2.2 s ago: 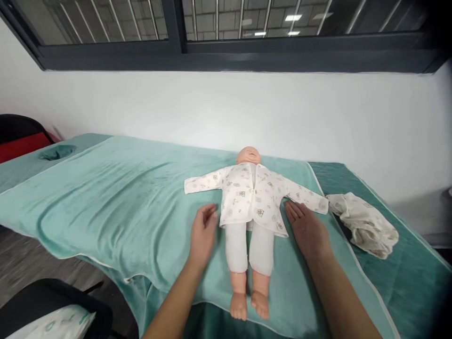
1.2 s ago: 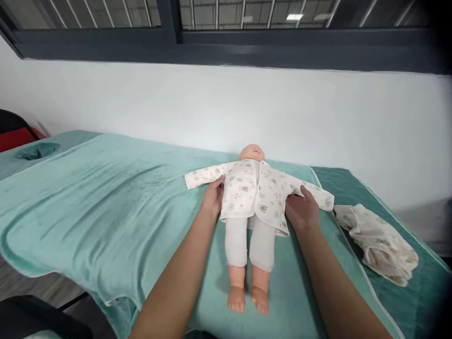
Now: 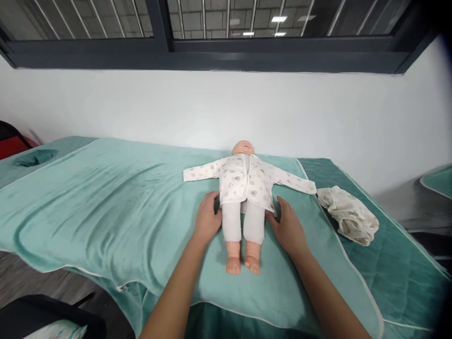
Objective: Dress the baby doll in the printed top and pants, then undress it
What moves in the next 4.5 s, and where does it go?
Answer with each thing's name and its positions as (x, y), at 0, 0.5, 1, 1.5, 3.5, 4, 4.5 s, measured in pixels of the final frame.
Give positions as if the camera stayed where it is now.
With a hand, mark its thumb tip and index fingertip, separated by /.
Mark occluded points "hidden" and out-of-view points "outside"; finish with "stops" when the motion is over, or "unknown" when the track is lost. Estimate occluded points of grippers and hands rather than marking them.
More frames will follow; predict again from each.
printed baby top: (249, 182) (252, 181) (255, 177) (276, 182) (282, 188) stops
left hand: (218, 209)/(223, 193) (227, 210)/(228, 190) (232, 196)/(237, 189) (203, 181)/(206, 189) (223, 204)/(228, 203) (223, 207)/(227, 206) (223, 207)/(227, 208)
right hand: (268, 212)/(276, 196) (280, 209)/(278, 198) (275, 194)/(272, 196) (300, 192)/(293, 188) (347, 227)/(338, 218) (271, 219)/(270, 220) (273, 222)/(266, 218)

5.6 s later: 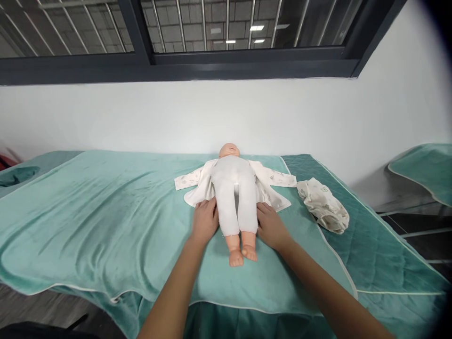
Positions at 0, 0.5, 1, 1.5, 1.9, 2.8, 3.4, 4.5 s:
printed baby pants: (324, 204) (324, 204) (323, 206) hidden hidden (234, 210) hidden hidden
left hand: (218, 206)/(220, 205) (210, 212)/(216, 206) (252, 271)/(253, 255) (248, 255)/(252, 243) (222, 215)/(226, 197) (189, 111)/(185, 121) (220, 139)/(222, 164) (241, 212)/(249, 192)
right hand: (255, 218)/(251, 219) (293, 215)/(279, 206) (331, 221)/(318, 216) (282, 197)/(271, 195) (259, 170)/(249, 156) (258, 140)/(270, 151) (246, 239)/(235, 219) (247, 151)/(230, 163)

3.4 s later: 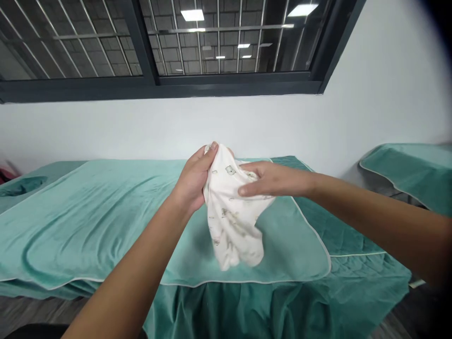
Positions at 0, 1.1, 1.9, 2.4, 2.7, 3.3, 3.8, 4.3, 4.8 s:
printed baby pants: (232, 207) (233, 201) (234, 201) (231, 202) (235, 200) (231, 203) (235, 212) (237, 237) (239, 233)
left hand: (223, 142)/(224, 158) (237, 185)/(242, 178) (222, 178)/(231, 170) (230, 178)/(244, 182) (236, 182)/(251, 189) (239, 176)/(243, 178) (252, 194)/(253, 196) (247, 223)/(247, 222) (255, 218)/(255, 214)
right hand: (240, 194)/(233, 190) (239, 149)/(228, 159) (243, 160)/(228, 162) (241, 172)/(230, 175) (248, 162)/(234, 164) (248, 184)/(233, 184) (250, 184)/(241, 182) (246, 227)/(241, 223) (253, 216)/(250, 211)

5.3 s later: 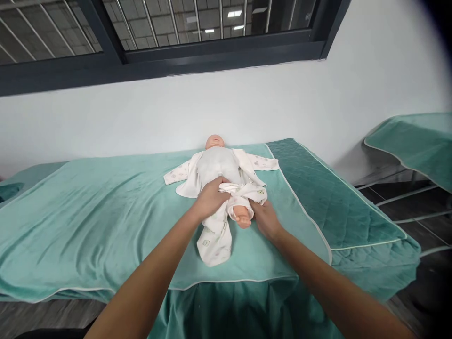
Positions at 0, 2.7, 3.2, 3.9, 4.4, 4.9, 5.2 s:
printed baby pants: (225, 217) (214, 209) (217, 208) (228, 227) (225, 235) (221, 227) (218, 226)
left hand: (231, 193)/(234, 188) (200, 192)/(205, 188) (197, 189)/(205, 185) (213, 226)/(209, 219) (207, 238)/(209, 238) (208, 223)/(206, 222) (202, 216)/(200, 216)
right hand: (248, 196)/(245, 189) (204, 187)/(197, 190) (206, 188)/(198, 188) (215, 216)/(217, 212) (213, 218)/(225, 213) (212, 209)/(218, 212) (222, 221)/(215, 214)

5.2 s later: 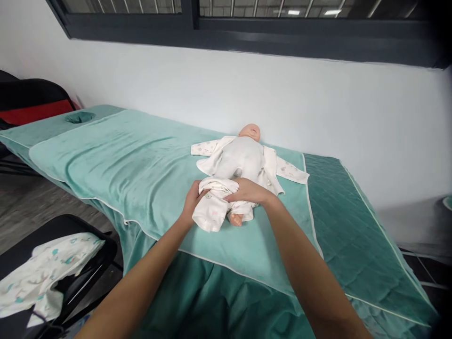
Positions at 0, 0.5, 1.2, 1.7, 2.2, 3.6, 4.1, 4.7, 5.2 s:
printed baby pants: (219, 204) (218, 198) (221, 198) (226, 195) (225, 193) (226, 196) (227, 196) (231, 186) (231, 186)
left hand: (209, 190)/(207, 189) (210, 180)/(209, 179) (212, 205)/(209, 215) (211, 190)/(210, 191) (199, 177)/(200, 185) (215, 189)/(215, 190) (219, 187)/(217, 186) (213, 161)/(209, 164) (222, 161)/(223, 159)
right hand: (225, 201)/(221, 194) (225, 198)/(224, 195) (229, 186)/(228, 183) (231, 186)/(226, 185) (231, 184)/(230, 179) (231, 179)/(232, 181) (231, 172)/(233, 174) (259, 164)/(259, 164) (246, 163)/(243, 165)

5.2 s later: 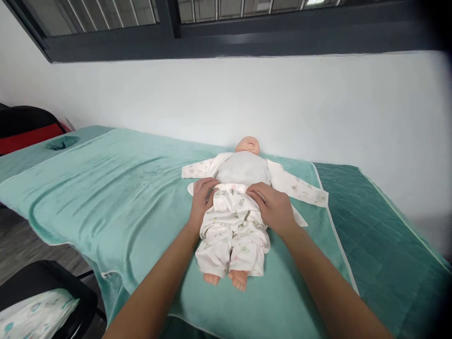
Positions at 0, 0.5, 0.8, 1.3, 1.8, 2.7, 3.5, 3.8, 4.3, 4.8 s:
left hand: (219, 190)/(221, 186) (221, 173)/(218, 179) (215, 167)/(212, 174) (220, 180)/(220, 180) (221, 180)/(226, 178) (223, 186)/(229, 173) (227, 185)/(231, 176) (227, 187)/(227, 177) (231, 188)/(229, 177) (234, 186)/(236, 180)
right hand: (250, 193)/(246, 194) (249, 188)/(250, 188) (268, 183)/(270, 185) (265, 194)/(268, 188) (264, 196)/(265, 189) (263, 193)/(265, 187) (260, 198)/(265, 189) (262, 197)/(266, 189) (260, 197)/(255, 189) (256, 195)/(256, 184)

